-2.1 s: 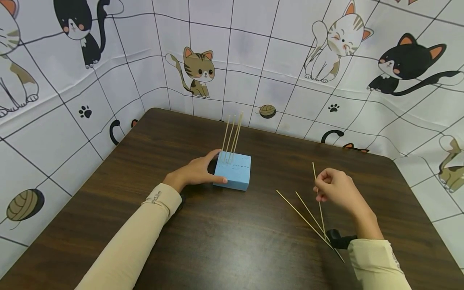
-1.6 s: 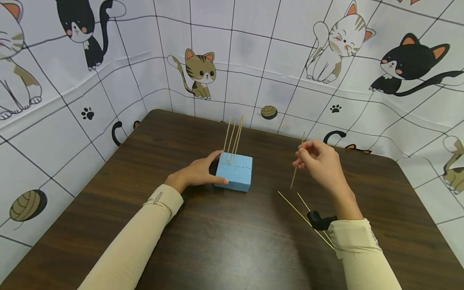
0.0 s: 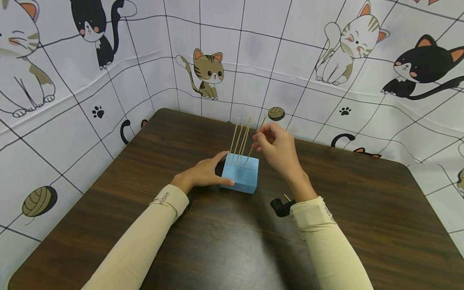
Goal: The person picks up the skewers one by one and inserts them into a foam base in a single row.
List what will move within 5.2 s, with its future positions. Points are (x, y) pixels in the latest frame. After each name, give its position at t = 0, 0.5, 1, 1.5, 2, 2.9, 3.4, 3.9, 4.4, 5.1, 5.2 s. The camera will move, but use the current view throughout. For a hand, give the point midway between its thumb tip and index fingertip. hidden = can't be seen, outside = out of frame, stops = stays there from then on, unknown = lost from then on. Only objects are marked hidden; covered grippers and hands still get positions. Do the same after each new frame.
thin wooden skewer: (317, 228) (317, 228) (317, 228) (317, 228) (317, 228) (317, 228) (317, 228) (316, 229) (322, 221) (301, 166) (295, 162)
right hand: (254, 134) (252, 137) (251, 138) (262, 144) (290, 173) (303, 212) (301, 217) (301, 218) (308, 207) (296, 158) (293, 153)

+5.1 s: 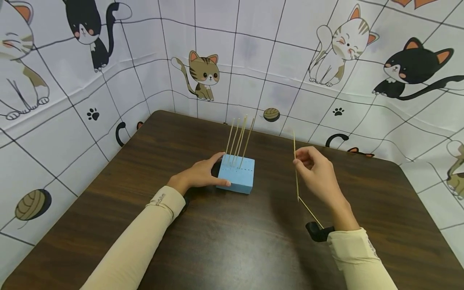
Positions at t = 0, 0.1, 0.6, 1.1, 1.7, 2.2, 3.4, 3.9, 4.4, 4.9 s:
thin wooden skewer: (296, 166) (290, 162) (269, 145) (260, 141) (256, 144) (254, 146) stops
right hand: (291, 158) (287, 153) (267, 141) (256, 140) (252, 144) (250, 148) (296, 184) (309, 211) (311, 221) (310, 220)

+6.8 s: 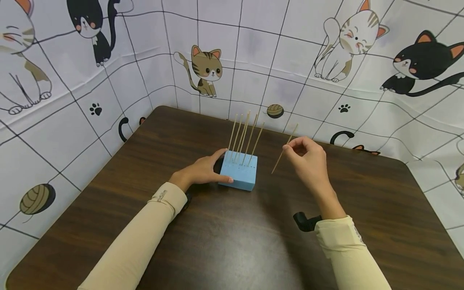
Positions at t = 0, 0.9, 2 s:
thin wooden skewer: (285, 149) (265, 141) (260, 144)
right hand: (284, 148) (264, 139) (258, 145)

